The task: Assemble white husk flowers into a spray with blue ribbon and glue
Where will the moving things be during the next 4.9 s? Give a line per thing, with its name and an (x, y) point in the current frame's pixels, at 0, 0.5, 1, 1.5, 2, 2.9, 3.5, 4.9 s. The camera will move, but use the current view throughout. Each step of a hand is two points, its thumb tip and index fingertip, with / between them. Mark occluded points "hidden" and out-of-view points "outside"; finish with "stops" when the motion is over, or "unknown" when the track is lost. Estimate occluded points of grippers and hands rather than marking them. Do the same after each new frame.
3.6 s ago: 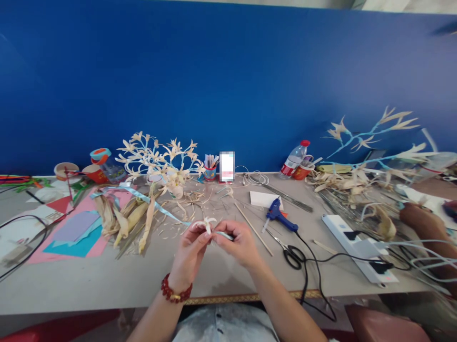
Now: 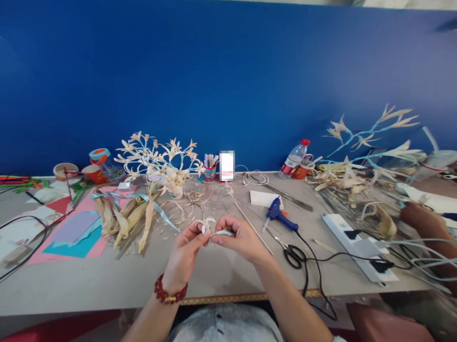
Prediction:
left hand: (209, 230)/(206, 234) (209, 233)/(207, 238) (210, 232)/(206, 233) (210, 232)/(209, 234) (209, 232)/(208, 233) (209, 232)/(208, 231) (211, 232)/(209, 236) (213, 235)/(215, 233)
right hand: (211, 238)/(218, 235) (212, 239)/(214, 240) (212, 238)/(213, 242) (212, 239)/(215, 242) (213, 238)/(214, 242) (213, 238)/(213, 244) (213, 240)/(216, 241) (216, 243)/(218, 240)

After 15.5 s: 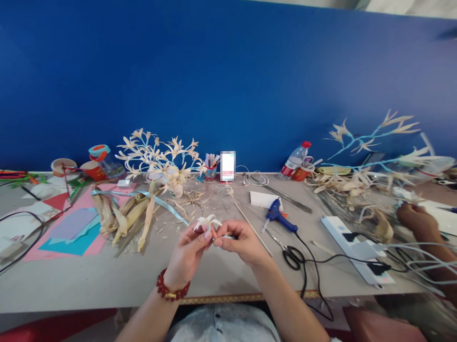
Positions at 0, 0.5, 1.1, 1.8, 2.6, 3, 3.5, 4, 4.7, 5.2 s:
white husk flower: (208, 223) (209, 221) (208, 223) (211, 222) (214, 222) (215, 218) (211, 220) (211, 225) (209, 222) (197, 224)

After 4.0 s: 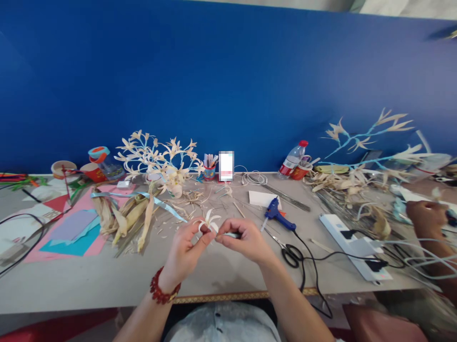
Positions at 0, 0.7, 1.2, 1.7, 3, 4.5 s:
white husk flower: (208, 223) (207, 221) (195, 223) (193, 228) (193, 231) (200, 224)
blue hot glue gun: (276, 213) (276, 213) (276, 213) (276, 213) (276, 213) (256, 252)
left hand: (214, 233)/(212, 239) (211, 231)/(212, 232) (206, 229)/(207, 228) (205, 232)/(204, 232) (205, 236)/(205, 235) (210, 230)/(210, 230)
right hand: (216, 237)/(219, 240) (217, 235)/(219, 241) (219, 247)/(214, 246) (216, 284)/(209, 265) (284, 222)/(276, 211) (254, 261)/(252, 261)

